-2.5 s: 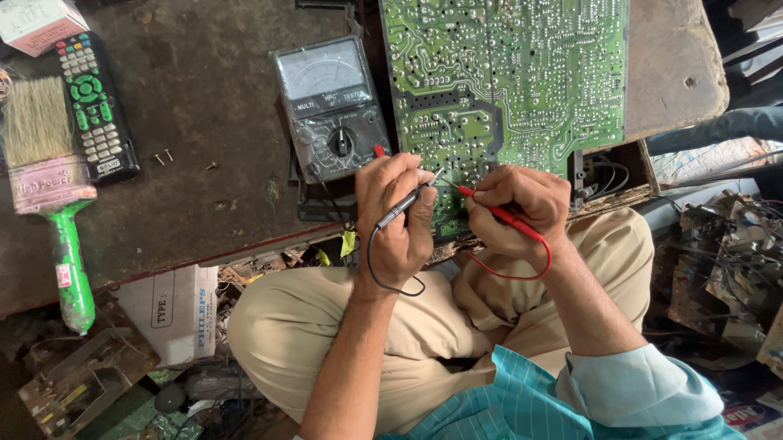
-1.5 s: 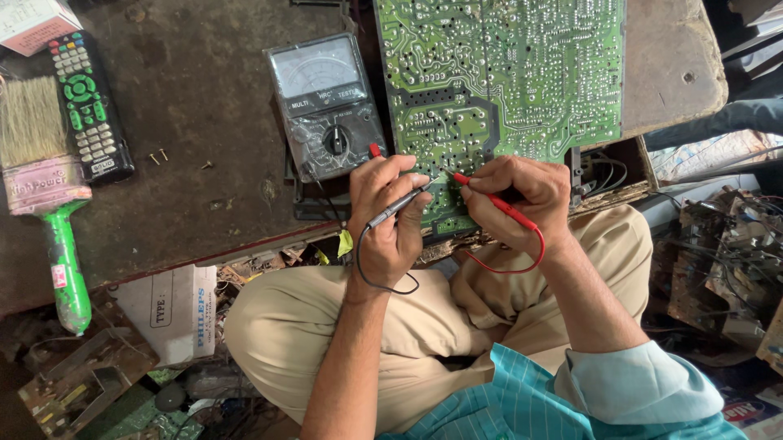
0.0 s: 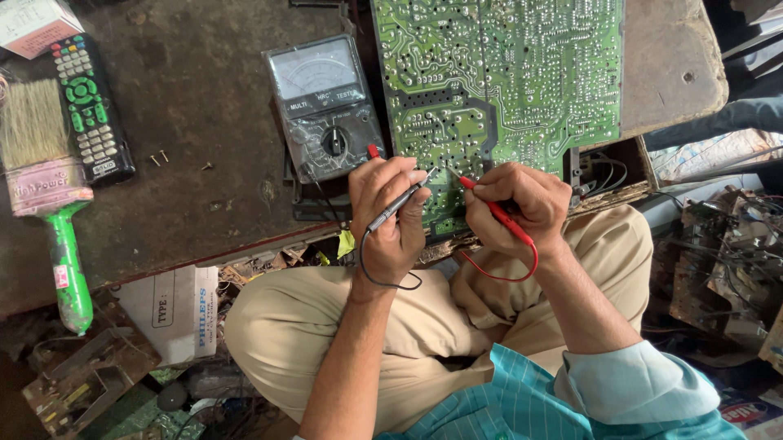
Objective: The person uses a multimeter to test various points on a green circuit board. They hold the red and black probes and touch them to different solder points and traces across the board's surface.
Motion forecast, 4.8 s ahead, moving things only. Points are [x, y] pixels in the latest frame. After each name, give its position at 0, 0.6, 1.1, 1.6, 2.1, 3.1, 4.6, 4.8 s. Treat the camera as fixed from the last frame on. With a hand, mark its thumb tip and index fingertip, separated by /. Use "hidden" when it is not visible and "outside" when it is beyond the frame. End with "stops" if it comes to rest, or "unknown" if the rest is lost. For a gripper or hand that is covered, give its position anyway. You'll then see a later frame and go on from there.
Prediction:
red multimeter probe: [499, 211] [476, 223] [484, 218] [482, 215] [494, 218] [494, 215] stops
black multimeter probe: [399, 203] [403, 207] [407, 207] [408, 209] [436, 233] [431, 228] [421, 229] [423, 229]
left hand: [430, 187]/[420, 170] [433, 189]/[424, 173] [440, 187]/[427, 169] [439, 188]/[427, 170] [455, 197]/[449, 179] [450, 203]/[453, 180] [435, 195]/[434, 178] [438, 199]/[440, 180]
right hand: [472, 191]/[486, 195] [460, 195]/[471, 203] [466, 190]/[477, 200] [468, 190]/[478, 198] [478, 190]/[492, 200] [476, 190]/[489, 197] [470, 191]/[485, 196] [469, 189]/[482, 194]

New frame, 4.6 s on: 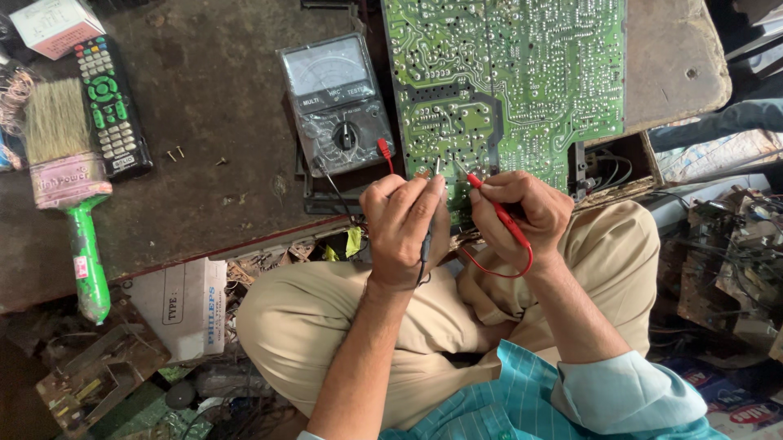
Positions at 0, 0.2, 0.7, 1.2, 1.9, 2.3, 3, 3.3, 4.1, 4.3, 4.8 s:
red multimeter probe: [500, 211] [496, 209] [493, 209] [494, 209] [492, 209] [526, 197] [519, 178] [512, 186] stops
left hand: [442, 193]/[441, 176] [445, 197]/[447, 178] [443, 200]/[447, 179] [444, 199]/[449, 178] [441, 199]/[448, 179] [452, 205]/[454, 188] [449, 196]/[452, 179] [445, 194]/[448, 177] stops
right hand: [477, 189]/[492, 194] [475, 187]/[489, 192] [469, 190]/[482, 193] [469, 190]/[483, 192] [469, 190]/[482, 192] [499, 181]/[511, 176] [487, 170]/[493, 160] [479, 179]/[483, 170] stops

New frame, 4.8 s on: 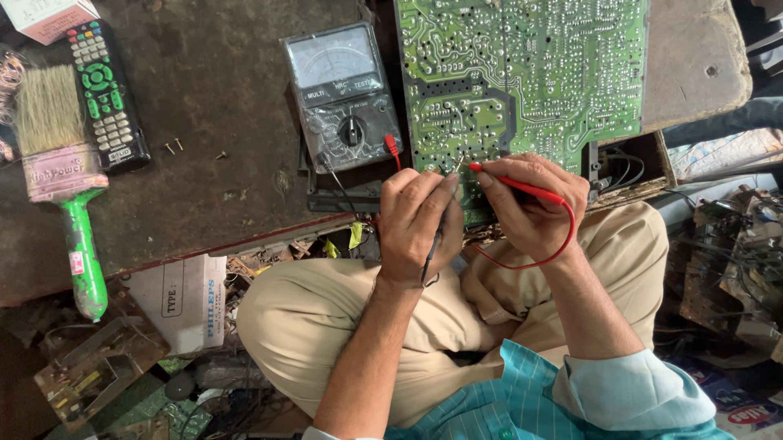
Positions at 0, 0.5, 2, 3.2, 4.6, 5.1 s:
red multimeter probe: [519, 185] [519, 185] [542, 182] [537, 177] [537, 177] [573, 187]
right hand: [485, 174]/[491, 164] [485, 174]/[489, 164] [508, 167]/[511, 161] [505, 166]/[508, 157] [505, 167]/[505, 160] [550, 182]/[551, 176]

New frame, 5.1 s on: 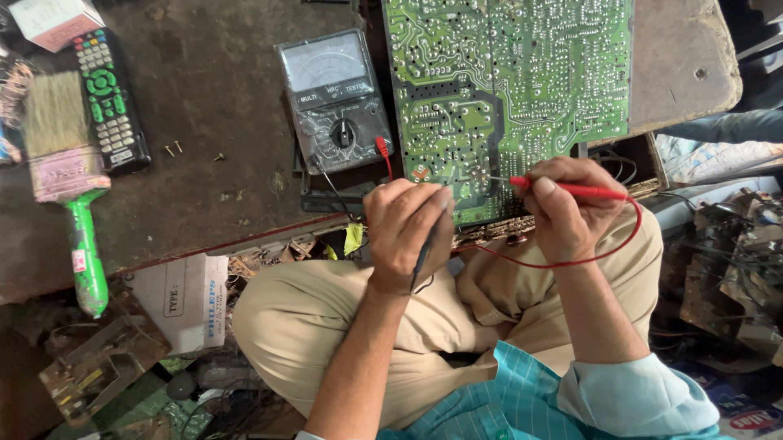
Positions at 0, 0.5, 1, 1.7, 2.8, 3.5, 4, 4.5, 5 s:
red multimeter probe: [568, 188] [630, 271] [598, 229] [531, 48] [529, 243] [521, 249] [537, 252] [513, 267] [533, 269]
black multimeter probe: [429, 237] [395, 168] [395, 73] [450, 94] [445, 275] [437, 275] [455, 281] [486, 292] [505, 290]
left hand: [448, 197]/[445, 188] [415, 128]/[402, 113] [419, 42]/[404, 19] [469, 58]/[464, 29] [467, 252]/[451, 252] [454, 254]/[445, 243] [462, 265]/[458, 247] [469, 278]/[464, 269] [400, 184]/[403, 183]
right hand: [544, 183]/[545, 178] [605, 255]/[615, 249] [576, 214]/[586, 194] [512, 43]/[521, 26] [514, 248]/[508, 221] [498, 250]/[498, 233] [503, 258]/[507, 237] [491, 290]/[476, 263] [488, 283]/[494, 263]

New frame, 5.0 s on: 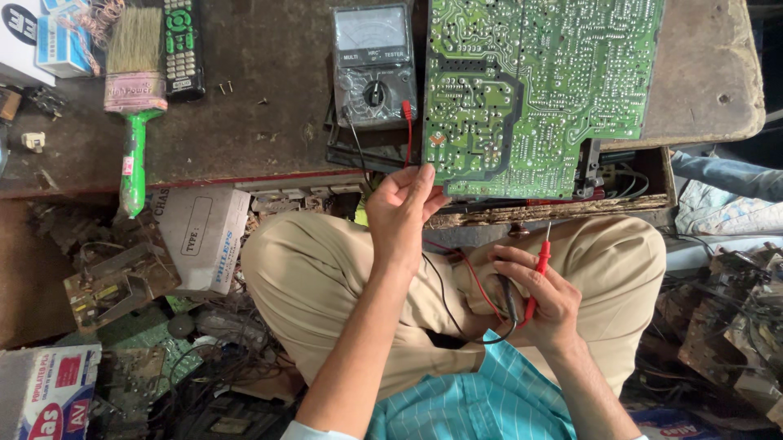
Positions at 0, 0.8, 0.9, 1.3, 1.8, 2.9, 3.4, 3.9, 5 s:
red multimeter probe: [538, 275] [634, 246] [657, 234] [676, 205] [749, 154] [632, 236] [636, 274] [539, 268] [563, 258]
black multimeter probe: [507, 291] [598, 257] [631, 229] [656, 201] [705, 152] [612, 238] [612, 279] [496, 285] [397, 224]
green circuit board: [538, 67] [560, 49] [567, 44] [573, 26] [609, 6] [553, 71] [548, 85] [555, 79] [544, 79]
left hand: [425, 171]/[428, 172] [472, 181]/[456, 141] [482, 178]/[468, 132] [494, 150]/[474, 110] [492, 78]/[487, 50] [459, 204]/[450, 169] [450, 217]/[438, 184] [467, 274]/[486, 239] [426, 215]/[436, 199]
right hand: [492, 282]/[501, 262] [582, 230]/[597, 219] [611, 209]/[627, 201] [636, 180]/[648, 173] [691, 120]/[718, 114] [595, 216]/[608, 211] [590, 257]/[602, 252] [484, 275]/[500, 260] [516, 256]/[527, 240]

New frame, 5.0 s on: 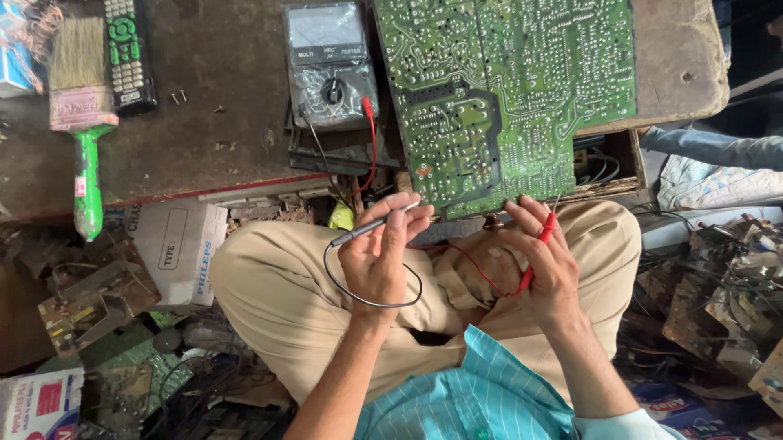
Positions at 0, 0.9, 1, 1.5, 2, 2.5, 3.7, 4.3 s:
red multimeter probe: [540, 247] [583, 257] [593, 250] [543, 189] [536, 223] [532, 200] [505, 196] [514, 205]
black multimeter probe: [371, 225] [409, 167] [411, 168] [402, 178] [399, 179] [406, 177] [408, 175] [416, 182]
left hand: [399, 214]/[408, 197] [438, 147]/[426, 135] [436, 145]/[424, 135] [433, 154]/[427, 145] [430, 155]/[426, 148] [436, 150]/[421, 138] [442, 152]/[426, 143] [451, 159]/[436, 145]
right hand: [494, 248]/[503, 231] [544, 244]/[549, 232] [575, 248]/[570, 216] [528, 170]/[541, 164] [521, 199]/[531, 208] [515, 179]/[525, 181] [495, 180]/[497, 176] [500, 185]/[507, 187]

